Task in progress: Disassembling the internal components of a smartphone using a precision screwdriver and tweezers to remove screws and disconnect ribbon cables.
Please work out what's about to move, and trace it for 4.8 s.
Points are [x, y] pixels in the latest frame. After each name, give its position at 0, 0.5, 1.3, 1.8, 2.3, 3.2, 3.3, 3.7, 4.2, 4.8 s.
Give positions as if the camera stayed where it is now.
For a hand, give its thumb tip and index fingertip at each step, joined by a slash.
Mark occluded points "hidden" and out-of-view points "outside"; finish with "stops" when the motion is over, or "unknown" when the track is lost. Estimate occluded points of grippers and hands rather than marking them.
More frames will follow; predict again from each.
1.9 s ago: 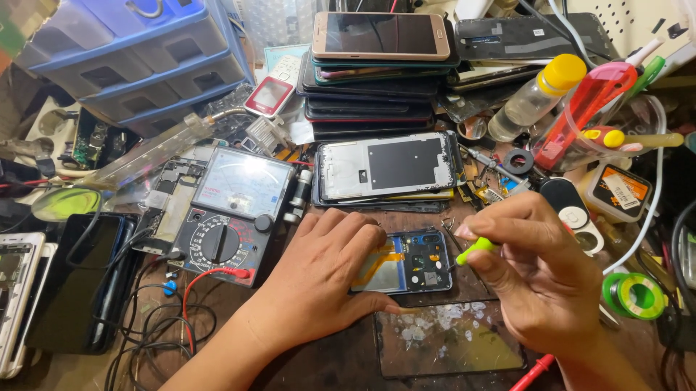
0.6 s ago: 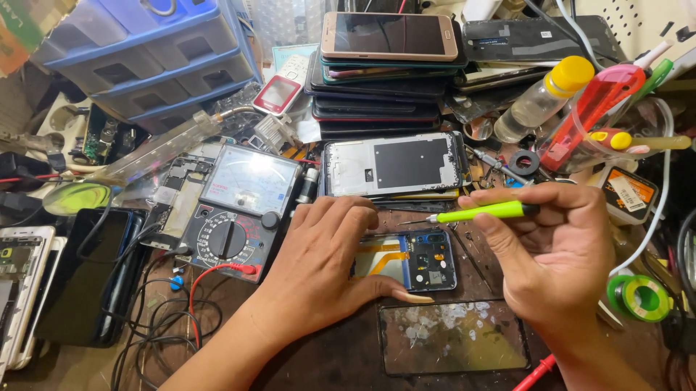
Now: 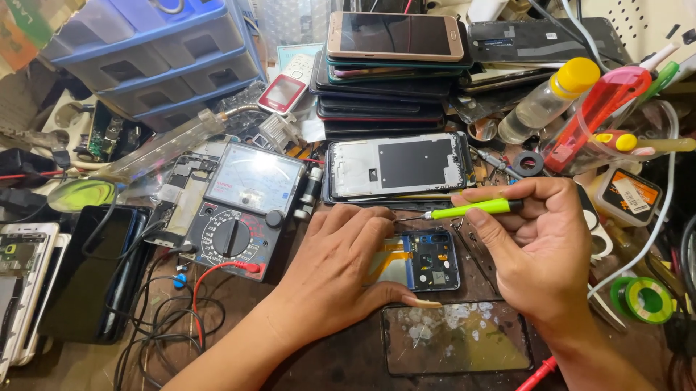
lime green precision screwdriver: [468, 210] [470, 209] [505, 241] [486, 254] [474, 259] [447, 284] [439, 285] [443, 277] stops
left hand: [420, 301]/[388, 239] [420, 304]/[385, 249] [415, 311]/[380, 248] [416, 308]/[379, 250] [416, 310]/[381, 250] [414, 308]/[378, 251] [416, 311]/[377, 253] [416, 310]/[377, 252] [415, 308]/[382, 249] [415, 310]/[382, 249]
right hand: [471, 213]/[510, 197] [475, 212]/[514, 195] [493, 242]/[562, 220] [472, 266]/[537, 236] [461, 271]/[518, 241] [451, 304]/[468, 280] [461, 295]/[463, 281] [462, 314]/[463, 284] [480, 282]/[453, 272] [476, 273]/[448, 263]

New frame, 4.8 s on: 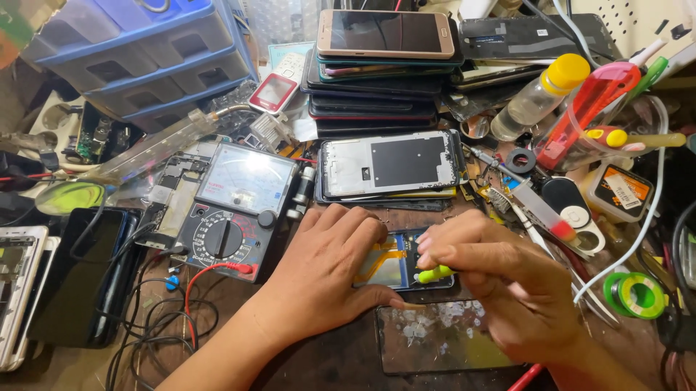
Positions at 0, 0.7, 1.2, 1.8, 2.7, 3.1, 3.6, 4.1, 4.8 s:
lime green precision screwdriver: [435, 274] [434, 274] [433, 279] [429, 280] [438, 269] [438, 270] [445, 254] [475, 201] [452, 204]
left hand: [409, 309]/[376, 248] [410, 307]/[377, 246] [410, 307]/[375, 248] [410, 307]/[375, 248] [409, 307]/[375, 246] [409, 307]/[376, 246] [409, 307]/[374, 246] [409, 290]/[368, 228] [412, 298]/[375, 237]
right hand: [467, 271]/[439, 261] [456, 286]/[431, 264] [455, 295]/[443, 276] [457, 300]/[439, 281] [452, 292]/[440, 254] [440, 286]/[441, 255] [453, 267]/[459, 229] [485, 199]/[529, 181] [455, 205]/[494, 187]

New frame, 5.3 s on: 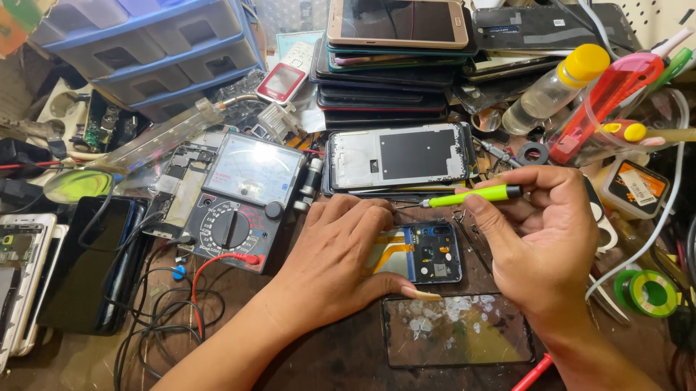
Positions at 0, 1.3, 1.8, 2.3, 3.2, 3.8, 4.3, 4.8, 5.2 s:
lime green precision screwdriver: [465, 198] [506, 255] [497, 274] [500, 266] [495, 260] [493, 261] [488, 269] [488, 260] [488, 266]
right hand: [470, 198]/[510, 179] [496, 253]/[548, 227] [516, 291]/[536, 265] [535, 267]/[510, 256] [524, 261]/[506, 241] [531, 261]/[509, 246] [505, 289]/[503, 261] [524, 261]/[492, 241] [503, 289]/[499, 256]

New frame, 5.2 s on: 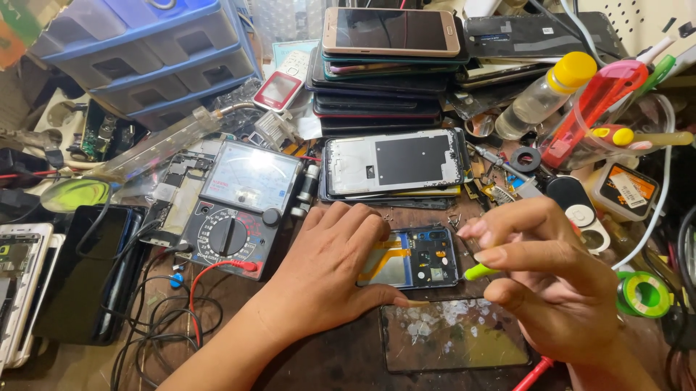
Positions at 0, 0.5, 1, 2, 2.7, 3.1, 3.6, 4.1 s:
lime green precision screwdriver: [483, 270] [484, 258] [515, 233] [468, 209] [471, 209] [512, 201] [614, 230] [599, 263]
right hand: [498, 292]/[493, 260] [501, 271]/[489, 232] [512, 243]/[545, 195] [478, 206]/[511, 197] [478, 208]/[513, 196] [523, 196]/[575, 184] [669, 242]/[642, 228] [598, 268]/[609, 281]

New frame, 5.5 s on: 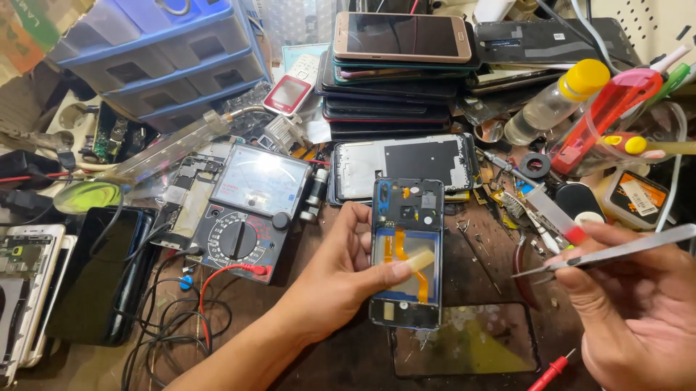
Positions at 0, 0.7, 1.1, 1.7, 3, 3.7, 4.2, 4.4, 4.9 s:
opened blue smartphone with orange ribbon cables: [407, 253] [409, 270] stops
metal tweezers: [614, 251] [540, 262] [515, 279] [515, 282] [528, 280] [511, 295] [528, 288] [538, 286] [539, 286]
left hand: [407, 267]/[385, 231] [415, 286]/[389, 189] [409, 269]/[387, 191] [402, 252]/[386, 193] [403, 254]/[390, 185] [399, 251]/[386, 184] [404, 256]/[389, 183] stops
right hand: [561, 267]/[598, 226] [492, 253]/[508, 238] [470, 268]/[460, 248] [469, 270]/[460, 251] [483, 263]/[471, 248] [467, 277]/[457, 256] [490, 272]/[478, 251] [494, 268]/[485, 252] [498, 269]/[489, 253]

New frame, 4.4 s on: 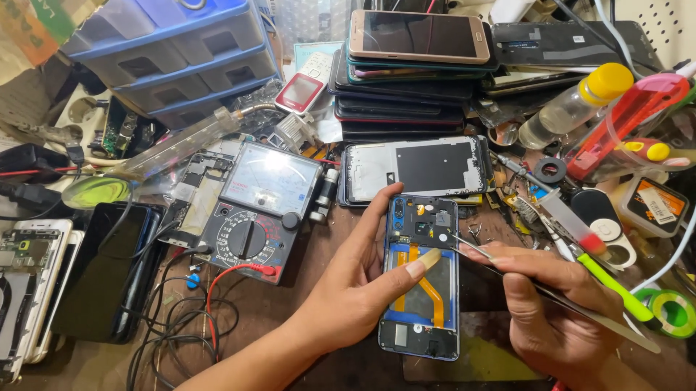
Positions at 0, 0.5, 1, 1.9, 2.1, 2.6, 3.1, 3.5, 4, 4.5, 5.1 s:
metal tweezers: [555, 294] [556, 294] [538, 307] [552, 286] [550, 284] [576, 270] [560, 276] [575, 268] [568, 270] [558, 247] [606, 251]
left hand: [424, 261]/[405, 184] [422, 261]/[405, 185] [420, 258]/[402, 187] [419, 259]/[411, 190] [416, 255]/[408, 189] [420, 252]/[409, 186] [423, 260]/[409, 193] [427, 260]/[413, 188] [425, 265]/[419, 195] stops
right hand: [511, 275]/[500, 259] [514, 276]/[505, 260] [495, 280]/[481, 262] [510, 275]/[498, 255] [511, 277]/[498, 257] [542, 258]/[532, 238] [516, 257]/[499, 241] [529, 255]/[514, 245] [527, 262]/[516, 243] [533, 252]/[513, 232] [599, 240]/[568, 237]

